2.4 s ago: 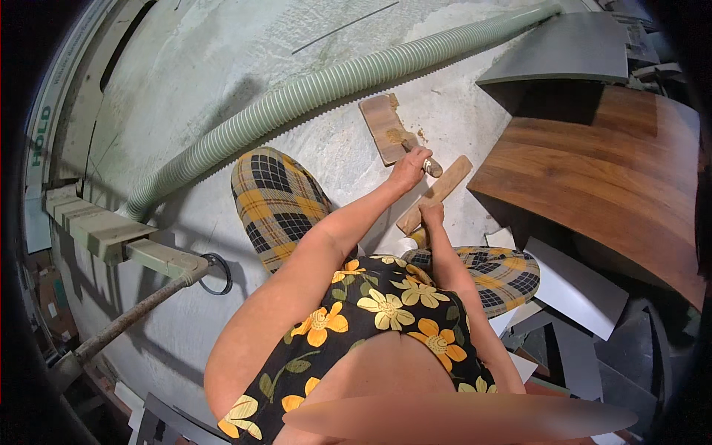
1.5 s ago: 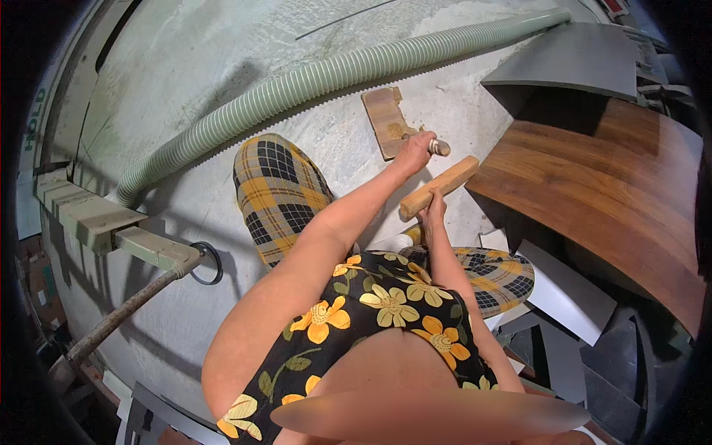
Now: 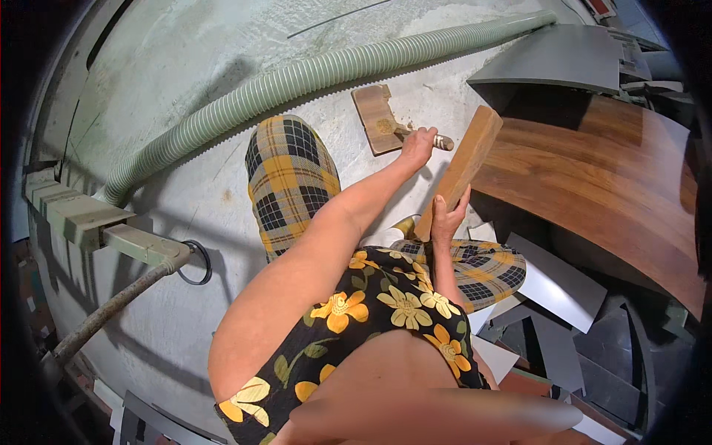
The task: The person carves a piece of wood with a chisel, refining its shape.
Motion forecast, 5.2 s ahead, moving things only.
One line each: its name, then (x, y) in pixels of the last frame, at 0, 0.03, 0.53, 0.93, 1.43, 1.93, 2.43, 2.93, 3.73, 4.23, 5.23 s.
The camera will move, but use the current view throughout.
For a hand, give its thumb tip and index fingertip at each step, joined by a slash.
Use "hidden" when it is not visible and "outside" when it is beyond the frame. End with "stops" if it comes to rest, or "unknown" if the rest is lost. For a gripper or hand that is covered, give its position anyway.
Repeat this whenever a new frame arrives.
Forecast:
long wooden block mallet: (459, 172) (459, 172) (461, 170) (459, 169) (456, 169) (452, 168) (443, 178) (432, 191) (427, 191) stops
left hand: (427, 140)/(431, 136) (427, 139)/(431, 135) (425, 134)/(427, 130) (424, 132)/(426, 127) (423, 133)/(423, 128) (424, 131)/(425, 128) (416, 135)/(419, 129) (413, 140)/(417, 134) stops

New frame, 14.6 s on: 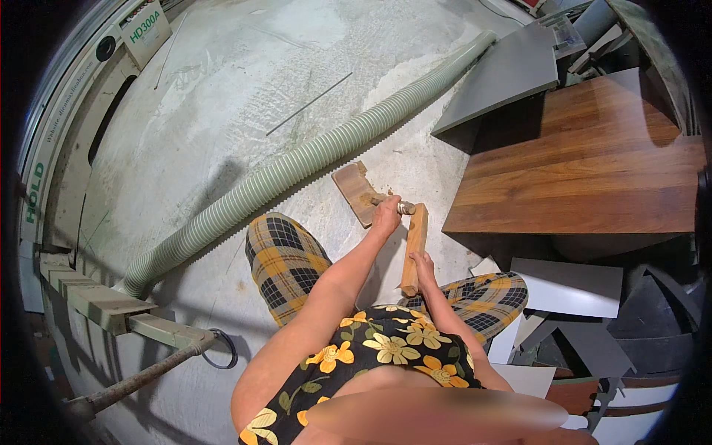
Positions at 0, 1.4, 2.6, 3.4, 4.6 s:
long wooden block mallet: (415, 249) (416, 250) (415, 249) (415, 249) (428, 237)
left hand: (396, 207)/(398, 204) (396, 209)/(400, 202) (396, 210)/(398, 200) (394, 209)/(398, 202) (407, 212)/(412, 201)
right hand: (411, 253)/(411, 250) (412, 253)/(413, 251) (412, 254)/(412, 251) (411, 254)/(412, 251) (424, 246)/(430, 236)

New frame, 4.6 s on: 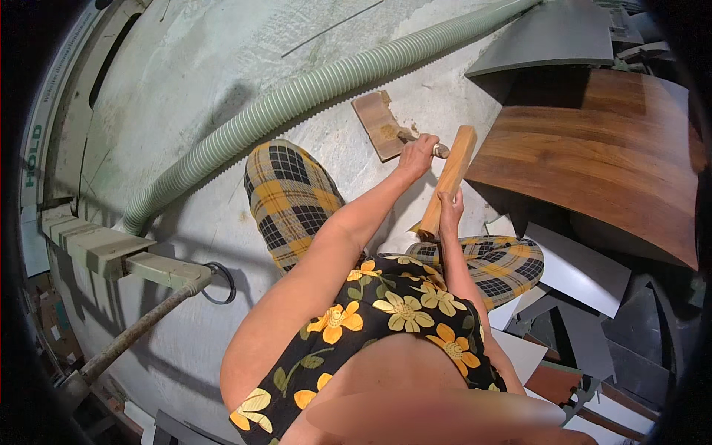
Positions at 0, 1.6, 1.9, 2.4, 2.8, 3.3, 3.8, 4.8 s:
wooden-handled chisel: (423, 144) (421, 132) (420, 130) (419, 130) (419, 135) (417, 127) (415, 129) (409, 129)
long wooden block mallet: (447, 182) (466, 158) (452, 162) (461, 155) (459, 155) (453, 150) (453, 155) (439, 132)
left hand: (428, 153)/(435, 141) (429, 133)/(432, 128) (428, 131)/(432, 123) (426, 134)/(428, 122) (424, 139)/(425, 129) (425, 133)/(426, 121) stops
right hand: (442, 192)/(450, 182) (449, 187)/(470, 169) (441, 188)/(461, 166) (445, 185)/(464, 164) (450, 185)/(466, 162) (448, 182)/(465, 157) (445, 186)/(464, 161) (429, 156)/(443, 135)

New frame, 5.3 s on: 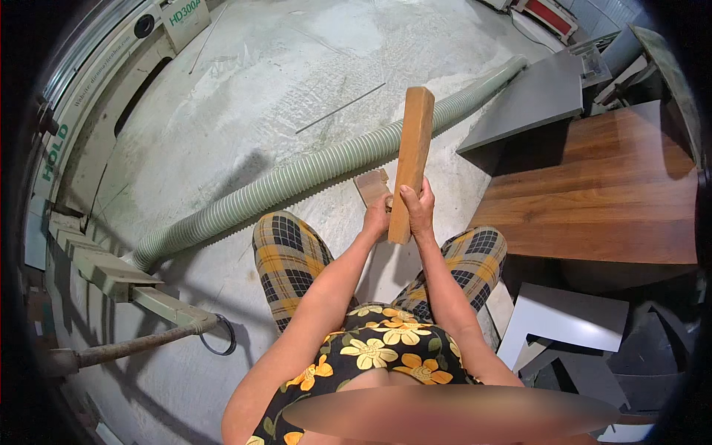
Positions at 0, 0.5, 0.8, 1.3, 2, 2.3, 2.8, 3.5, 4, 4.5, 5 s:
wooden-handled chisel: (387, 202) (387, 204) (387, 199) (391, 195) (404, 207) (406, 205) (406, 201) stops
long wooden block mallet: (412, 162) (420, 167) (431, 175) (429, 188) (437, 211) (442, 212) (443, 213) (437, 217) (433, 218) (442, 214) (430, 223)
left hand: (399, 209)/(391, 195) (391, 210)/(390, 197) (390, 207)/(389, 194) (393, 202)/(394, 191) (411, 214)/(413, 203) (413, 210)/(414, 199) (413, 204)/(412, 195) stops
right hand: (403, 186)/(409, 172) (408, 195)/(414, 180) (417, 195)/(423, 184) (421, 207)/(428, 195) (430, 225)/(434, 218) (436, 225)/(439, 219) (436, 228)/(441, 220) (431, 234)/(439, 217) (428, 236)/(438, 219) (436, 232)/(450, 213) (427, 237)/(435, 219)

